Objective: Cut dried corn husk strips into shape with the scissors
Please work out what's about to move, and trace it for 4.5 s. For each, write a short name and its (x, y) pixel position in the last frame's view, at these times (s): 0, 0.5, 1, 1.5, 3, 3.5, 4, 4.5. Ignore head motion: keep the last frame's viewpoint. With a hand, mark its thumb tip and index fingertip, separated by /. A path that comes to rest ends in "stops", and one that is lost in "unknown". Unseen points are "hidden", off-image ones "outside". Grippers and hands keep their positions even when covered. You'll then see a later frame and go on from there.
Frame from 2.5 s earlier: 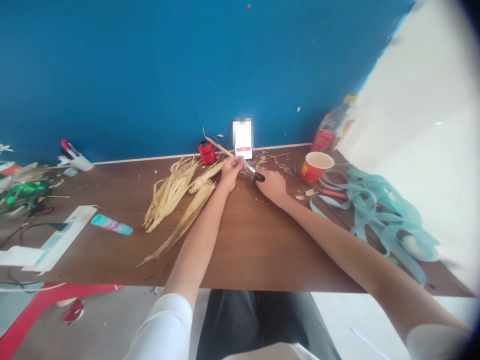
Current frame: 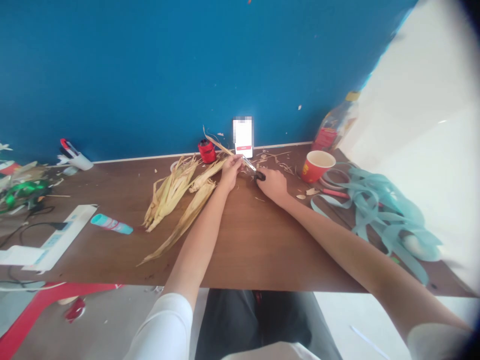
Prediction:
right hand: (260, 179)/(257, 177) (260, 180)/(258, 178) (260, 180)/(256, 177) (260, 180)/(256, 176) (261, 179)/(257, 178) (262, 179)/(258, 178) (264, 175)/(263, 166) (263, 174)/(268, 164)

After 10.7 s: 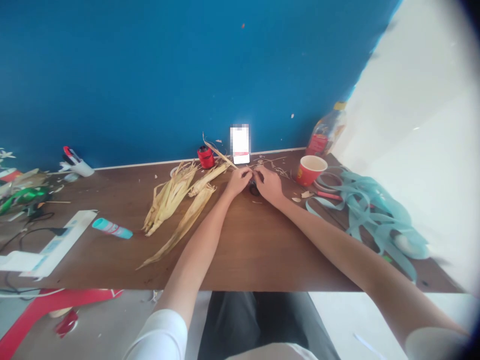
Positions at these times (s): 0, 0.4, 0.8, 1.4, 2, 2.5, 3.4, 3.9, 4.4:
left hand: (251, 174)/(253, 178) (250, 175)/(249, 180) (249, 173)/(250, 179) (249, 173)/(250, 178) (249, 166)/(249, 167) (251, 170)/(250, 169) unknown

